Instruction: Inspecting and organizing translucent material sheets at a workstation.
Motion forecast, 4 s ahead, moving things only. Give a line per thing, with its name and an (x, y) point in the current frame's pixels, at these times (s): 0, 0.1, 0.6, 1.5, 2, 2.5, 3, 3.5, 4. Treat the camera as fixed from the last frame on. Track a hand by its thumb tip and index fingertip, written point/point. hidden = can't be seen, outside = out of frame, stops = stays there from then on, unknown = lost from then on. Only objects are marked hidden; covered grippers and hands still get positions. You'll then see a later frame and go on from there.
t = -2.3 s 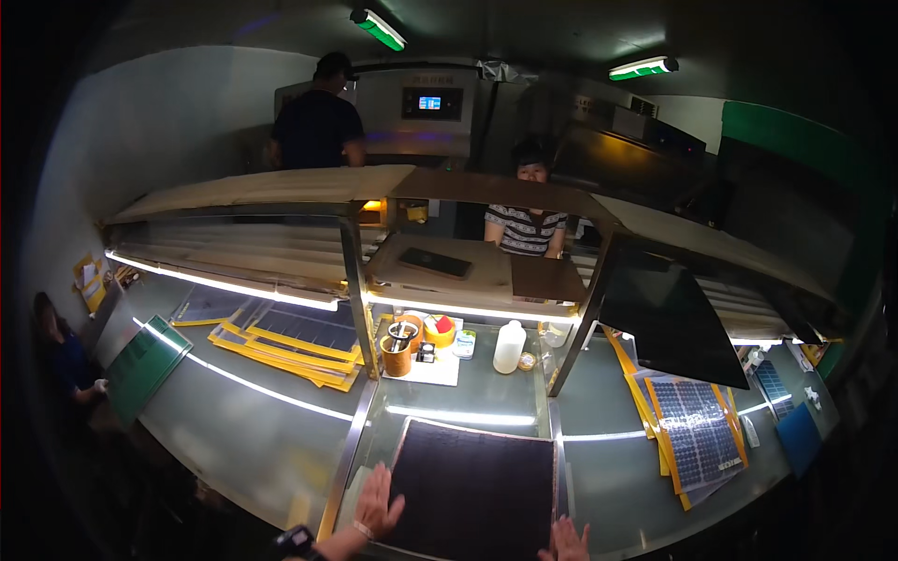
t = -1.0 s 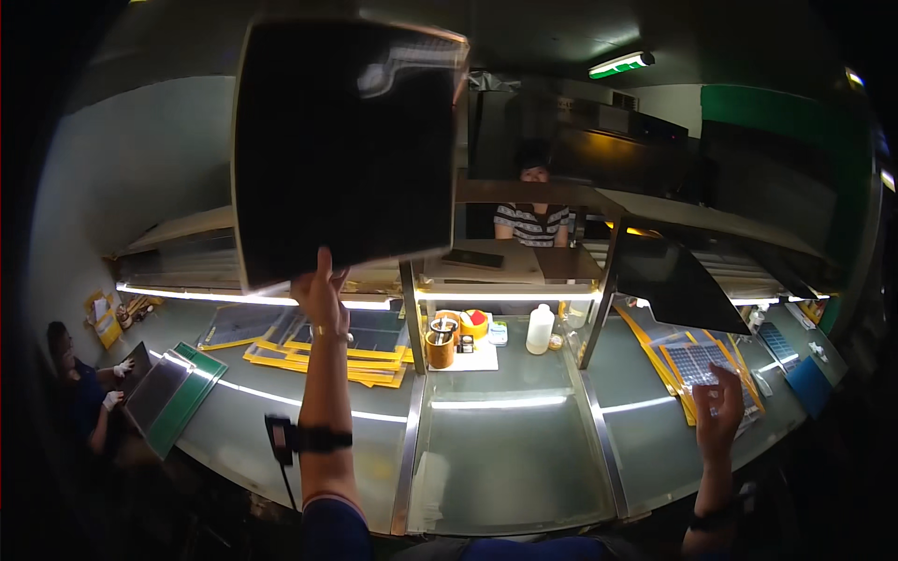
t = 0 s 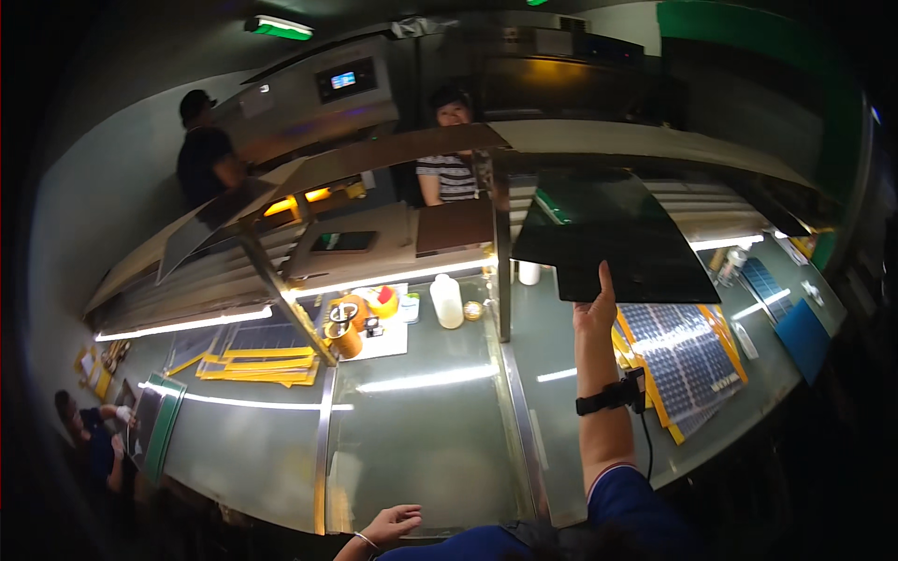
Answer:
large blue panel with grid-patterned film: (596, 227) (595, 229) (602, 226) (644, 292) (663, 379) (546, 501) (470, 511) (420, 498) (301, 473)
plain blue panel: (624, 245) (622, 247) (629, 244) (618, 325) (639, 413) (499, 524) (430, 530) (397, 525) (268, 498)
translucent black-patterned film: (624, 245) (622, 247) (628, 244) (618, 324) (640, 410) (506, 521) (440, 527) (405, 522) (274, 496)
left hand: (421, 523)/(425, 513) (408, 517)/(408, 508) (420, 517)/(421, 507) (458, 514)/(460, 502) (533, 488)/(573, 480) outside/(468, 559) (391, 559)/(400, 545) (345, 547)/(349, 541) (242, 531)/(241, 524)
right hand: (609, 263)/(605, 263) (602, 269)/(605, 273) (633, 269)/(627, 270) (668, 421)/(666, 408) (682, 525)/(681, 504) outside outside outside (336, 530)/(350, 521)

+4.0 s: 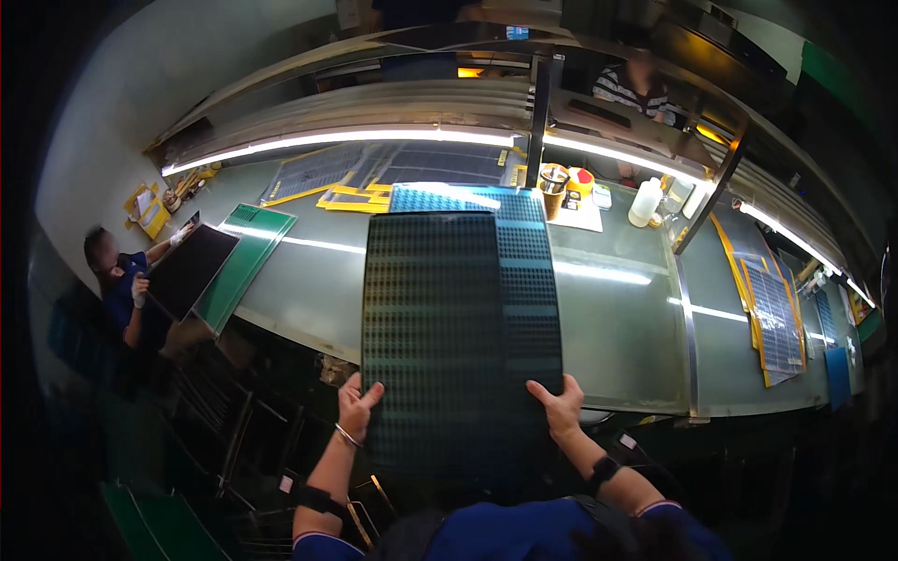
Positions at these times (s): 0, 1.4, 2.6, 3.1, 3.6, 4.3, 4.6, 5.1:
large blue panel with grid-patterned film: (477, 320) hidden hidden (417, 296) stops
plain blue panel: (432, 344) hidden hidden (454, 317) stops
translucent black-patterned film: (432, 344) hidden hidden (450, 319) stops
plain blue panel: hidden hidden outside (740, 372) (631, 323) (628, 331) (633, 330) (653, 343)
left hand: (384, 386)/(382, 377) (627, 365)/(618, 344) (607, 515)/(599, 504) (492, 354)/(486, 339) (508, 362)/(483, 333) (561, 409)/(565, 401) (570, 416)/(575, 407) (543, 366)/(541, 335)
right hand: (532, 385)/(544, 377) outside outside (726, 428)/(729, 421) (632, 372)/(634, 364) (637, 363)/(626, 368) (639, 365)/(628, 368) (646, 382)/(634, 389)

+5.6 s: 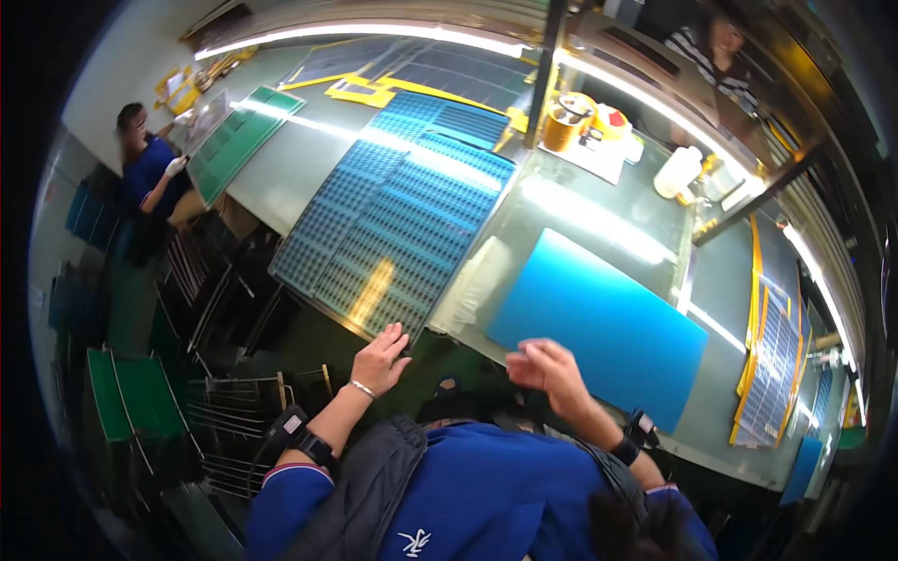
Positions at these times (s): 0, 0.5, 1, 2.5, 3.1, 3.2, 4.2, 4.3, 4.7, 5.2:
translucent black-patterned film: (410, 236) (410, 236) (410, 236) (413, 231) (417, 232) (420, 228) (362, 68) (402, 76) (501, 303) (503, 344)
left hand: (407, 364)/(404, 336) (411, 360)/(410, 342) (405, 355)/(401, 346) (407, 353)/(409, 344) (414, 348)/(416, 338) (414, 345)/(418, 333) (432, 276)/(425, 251) (432, 271)/(423, 248) (391, 330)/(407, 332) (395, 313)/(405, 300)
right hand: (531, 346)/(519, 346) (461, 265)/(448, 255) (477, 295)/(476, 282) (519, 302)/(520, 284) (464, 314)/(455, 263) (462, 315)/(448, 264) (437, 91)/(418, 90) (450, 118)/(430, 113) (483, 378)/(473, 372) (594, 437)/(591, 436)

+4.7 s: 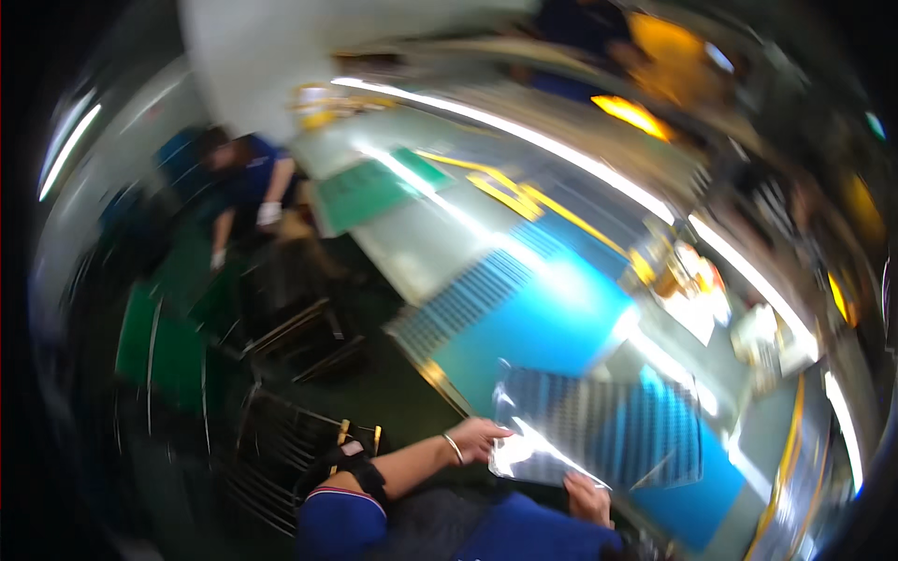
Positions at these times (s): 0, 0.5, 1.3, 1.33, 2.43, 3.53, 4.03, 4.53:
translucent black-patterned film: (596, 428) (598, 461) (666, 467) (665, 467) (669, 473) (662, 474) stops
left hand: (504, 428)/(513, 434) (516, 415)/(523, 406) (580, 451)/(614, 434) (579, 451)/(614, 434) (569, 450)/(609, 432) (562, 452)/(600, 432) (637, 423)/(643, 398) (633, 393)/(638, 372)
right hand: (571, 487)/(567, 480) (636, 552)/(632, 551) (707, 549)/(708, 546) (707, 549)/(708, 546) (727, 535)/(734, 524) (733, 488)/(737, 481) (727, 491)/(740, 482) (677, 556)/(708, 533)

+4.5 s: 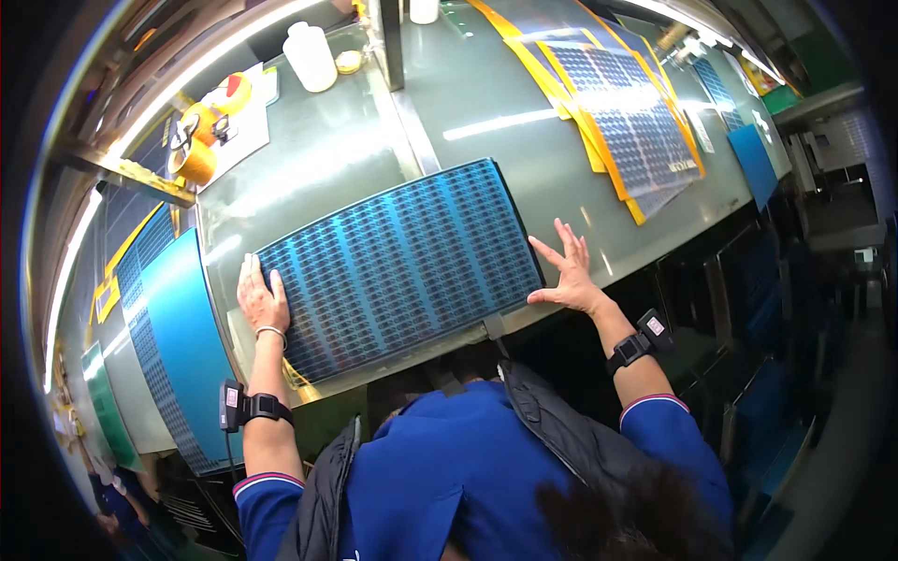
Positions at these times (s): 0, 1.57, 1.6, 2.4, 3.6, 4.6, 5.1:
plain blue panel: (189, 344) (189, 344) (189, 344) (189, 344) (196, 378) (233, 366) (245, 362)
translucent black-patterned film: (396, 273) (396, 273) (396, 273) (377, 241) hidden hidden hidden
translucent black-patterned film: hidden hidden hidden hidden (189, 391) (231, 369) (225, 374)
plain blue panel: (396, 273) (396, 273) (396, 273) (374, 245) (393, 253) stops
left hand: (272, 273)/(253, 256) (337, 403)/(295, 364) (338, 405)/(296, 366) (213, 304)/(194, 305) (215, 491)/(205, 487) (322, 466)/(314, 453) (280, 418)/(282, 412)
right hand: (529, 300)/(532, 242) (529, 276)/(544, 244) (530, 278)/(546, 245) (616, 256)/(640, 239) (263, 399)/(260, 412) (289, 383)/(290, 385) (287, 382)/(284, 374)

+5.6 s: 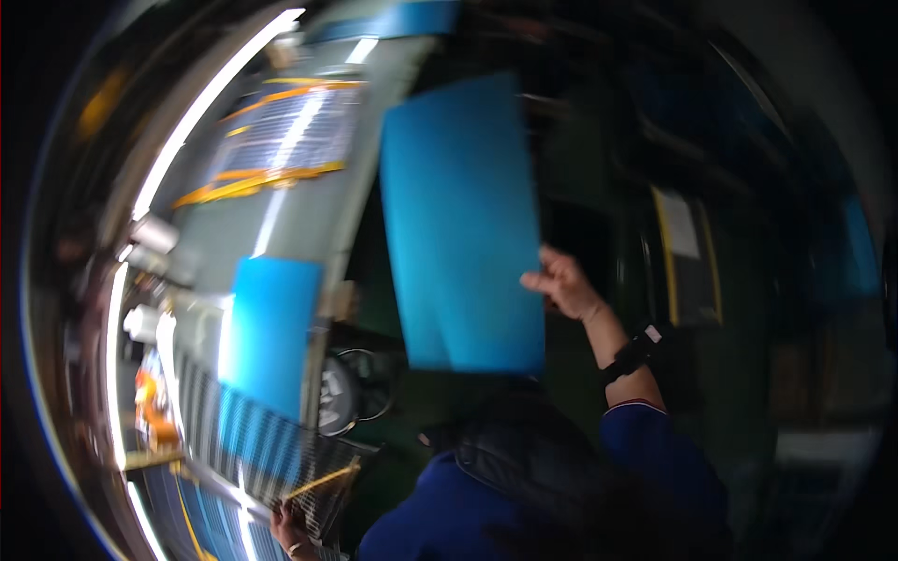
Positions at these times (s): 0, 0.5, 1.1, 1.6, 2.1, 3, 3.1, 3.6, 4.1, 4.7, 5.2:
plain blue panel: (463, 231) (678, 233) (630, 255) hidden hidden hidden hidden hidden hidden hidden hidden
translucent black-patterned film: (267, 449) (268, 424) (249, 438) (271, 462) (200, 460) (339, 398) (328, 406) (262, 389) (275, 380) stops
left hand: (283, 503)/(278, 497) (310, 455)/(302, 452) (300, 452)/(289, 454) (294, 517)/(283, 519) (265, 548)/(248, 544) (362, 508)/(354, 521) (366, 502)/(370, 500) (277, 476)/(268, 470) (308, 474)/(275, 462) stops
right hand: (530, 282)/(520, 259) (674, 280)/(683, 268) (636, 287)/(640, 273) (644, 280)/(645, 271) (639, 261)/(654, 255) (370, 294)/(368, 290) (366, 291)/(365, 287) (297, 258)/(294, 252) (320, 241)/(317, 237) stops

